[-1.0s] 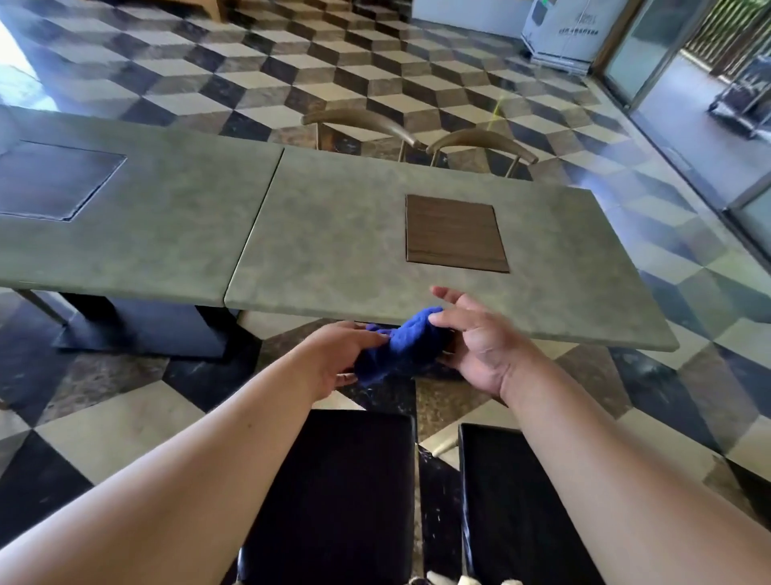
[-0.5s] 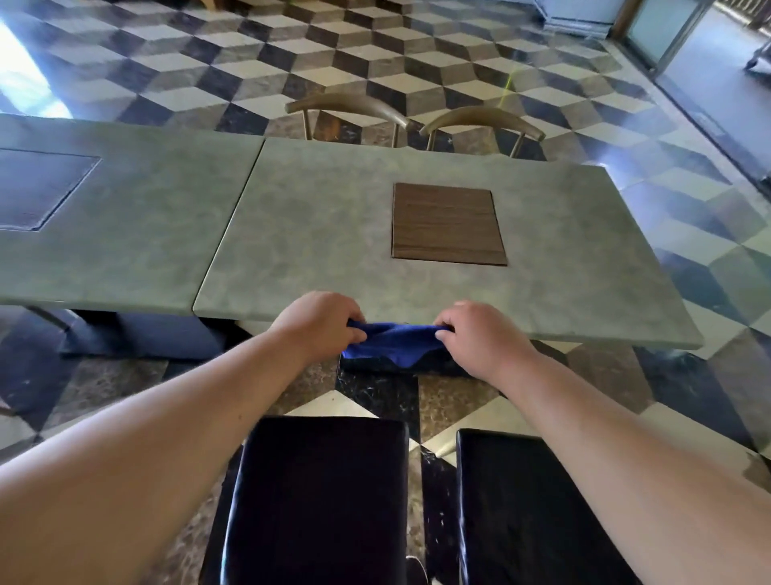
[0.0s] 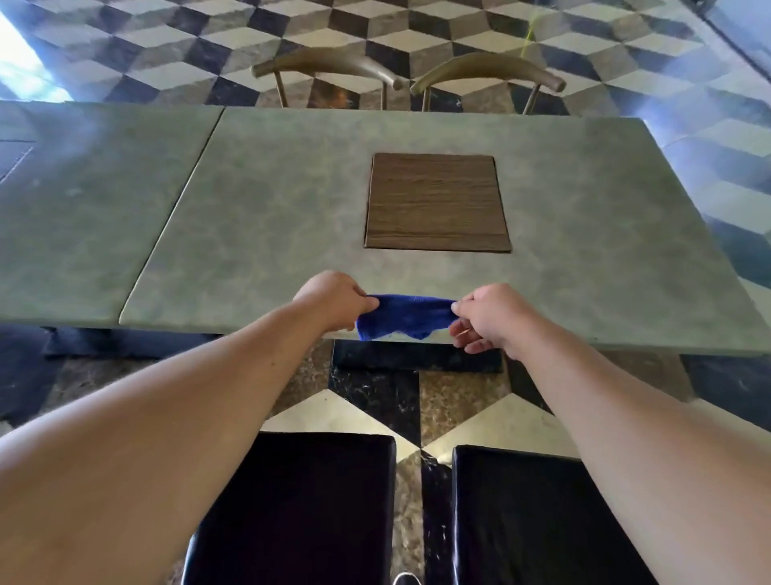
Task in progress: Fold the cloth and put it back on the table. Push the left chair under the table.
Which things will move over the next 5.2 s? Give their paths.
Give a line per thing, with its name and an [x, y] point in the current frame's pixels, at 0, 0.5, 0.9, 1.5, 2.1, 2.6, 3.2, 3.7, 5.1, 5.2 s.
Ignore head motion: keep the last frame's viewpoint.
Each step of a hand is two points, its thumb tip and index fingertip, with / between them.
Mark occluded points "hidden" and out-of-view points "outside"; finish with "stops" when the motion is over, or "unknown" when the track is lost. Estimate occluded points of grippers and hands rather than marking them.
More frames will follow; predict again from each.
blue cloth: [407, 316] [413, 301] [408, 305] stops
wooden chair with black seat: [299, 525] [299, 525] [299, 525] [299, 525] [303, 536] [306, 485] [309, 448] [301, 468] [308, 420] [309, 411]
left hand: [374, 298]/[364, 311] [389, 340]/[394, 297] [302, 445]/[298, 371] outside outside outside outside outside [168, 574]/[183, 565] [171, 556]/[181, 548]
right hand: [459, 305]/[457, 315] [413, 337]/[410, 309] [325, 458]/[344, 385] outside outside outside outside outside [273, 578]/[272, 571] [274, 561]/[268, 557]

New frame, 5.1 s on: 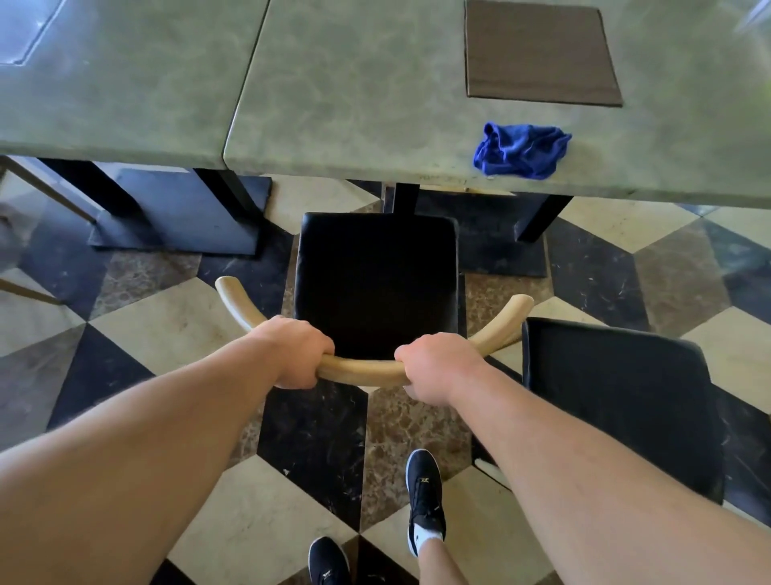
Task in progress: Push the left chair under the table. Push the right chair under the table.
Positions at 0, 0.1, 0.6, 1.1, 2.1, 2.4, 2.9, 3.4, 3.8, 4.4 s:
wooden chair with black seat: [378, 296] [379, 288] [378, 280] [375, 274] [372, 281] stops
wooden chair with black seat: [629, 410] [629, 410] [629, 410] [629, 410] [629, 410] [629, 440] [595, 375] [578, 311] [589, 293] [585, 289]
left hand: [310, 375]/[322, 369] [311, 361]/[319, 354] [307, 352]/[313, 340] [314, 357]/[313, 320] outside outside/[686, 579] [652, 499]/[656, 487] [614, 383]/[616, 375] [648, 362]/[650, 350] [482, 330]/[473, 303]
right hand: [407, 380]/[408, 372] [407, 367]/[405, 361] [408, 363]/[401, 354] [378, 371]/[381, 328] outside outside outside [751, 412]/[740, 399] outside [583, 323]/[586, 303]

